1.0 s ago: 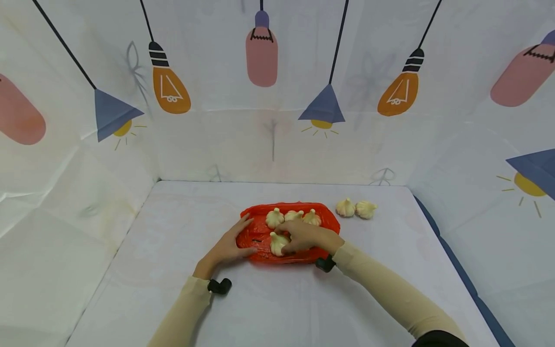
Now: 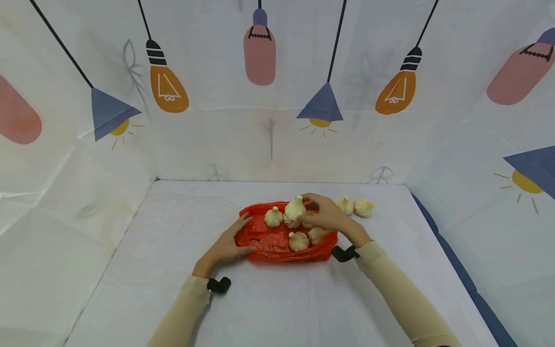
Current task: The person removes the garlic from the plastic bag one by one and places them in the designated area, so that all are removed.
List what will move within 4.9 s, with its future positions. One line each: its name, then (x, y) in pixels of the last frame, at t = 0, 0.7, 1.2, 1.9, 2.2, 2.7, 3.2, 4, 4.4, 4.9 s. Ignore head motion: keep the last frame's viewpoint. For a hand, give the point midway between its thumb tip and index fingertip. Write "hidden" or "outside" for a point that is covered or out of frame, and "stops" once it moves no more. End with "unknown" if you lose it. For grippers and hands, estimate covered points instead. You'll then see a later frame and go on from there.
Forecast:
white garlic bulb: (295, 209) (325, 196) (348, 194) (366, 187) (372, 185) (385, 186) (391, 192) (385, 208) (384, 209) (381, 209)
right hand: (299, 210) (330, 197) (352, 195) (372, 188) (379, 187) (393, 188) (398, 194) (392, 210) stops

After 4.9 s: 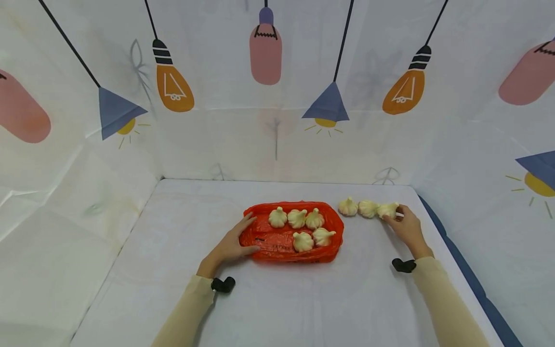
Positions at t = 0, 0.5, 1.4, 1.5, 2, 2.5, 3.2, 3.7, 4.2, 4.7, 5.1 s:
right hand: (395, 212) (393, 209) (397, 209) (398, 209) (396, 208) (372, 209) (341, 213) (326, 214) (317, 209) (303, 208) (289, 213)

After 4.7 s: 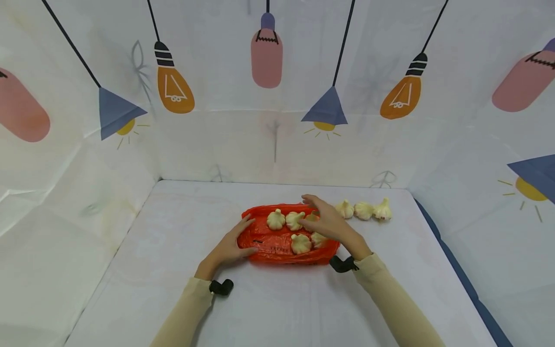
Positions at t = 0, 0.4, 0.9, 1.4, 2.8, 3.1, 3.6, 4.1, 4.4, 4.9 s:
white garlic bulb: (276, 220) (276, 220) (276, 220) (270, 221) (265, 221) (265, 222) (269, 216) (281, 213) (296, 207) (328, 197)
right hand: (301, 210) (288, 215) (277, 220) (268, 221) (266, 224) (267, 224) (271, 219) (286, 217) (301, 211) (335, 202)

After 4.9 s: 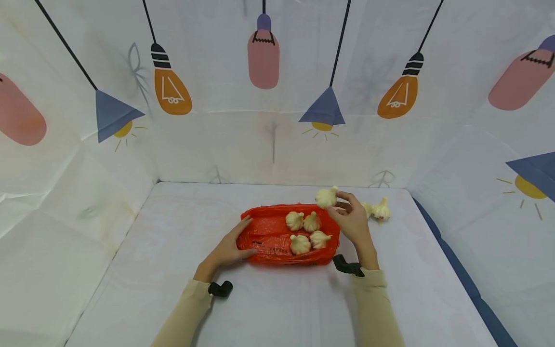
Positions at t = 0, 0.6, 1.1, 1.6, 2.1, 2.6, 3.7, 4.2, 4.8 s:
white garlic bulb: (326, 198) (368, 199) (389, 206) (406, 210) (406, 213) (404, 213) stops
right hand: (333, 203) (377, 204) (398, 211) (416, 215) (416, 217) (413, 217) (410, 221) (410, 225) (397, 229)

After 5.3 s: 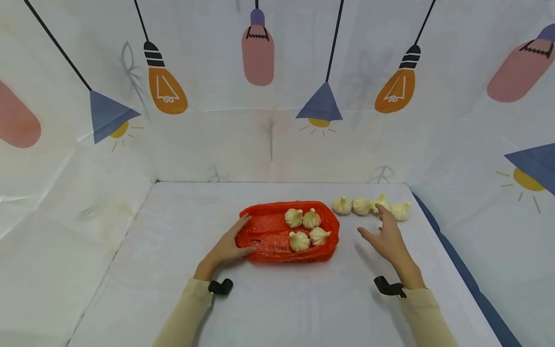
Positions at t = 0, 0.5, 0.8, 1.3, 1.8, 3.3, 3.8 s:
right hand: (372, 219) (347, 211) (325, 213) (310, 215) (301, 220) (297, 237) (296, 245)

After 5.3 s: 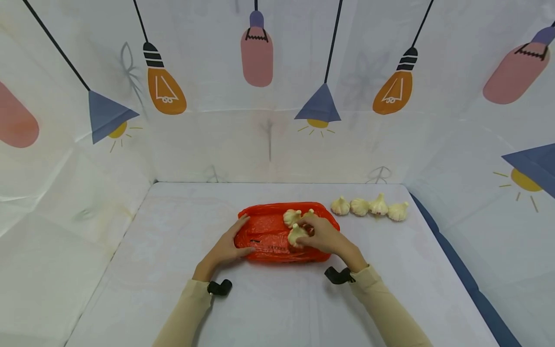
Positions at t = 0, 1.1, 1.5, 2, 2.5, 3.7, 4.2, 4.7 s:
white garlic bulb: (297, 236) (330, 208) (343, 209) (344, 220) (343, 221) (342, 224) (342, 226) hidden
right hand: (297, 237) (334, 207) (348, 209) (347, 218) (345, 218) (346, 219) (344, 212) (321, 210)

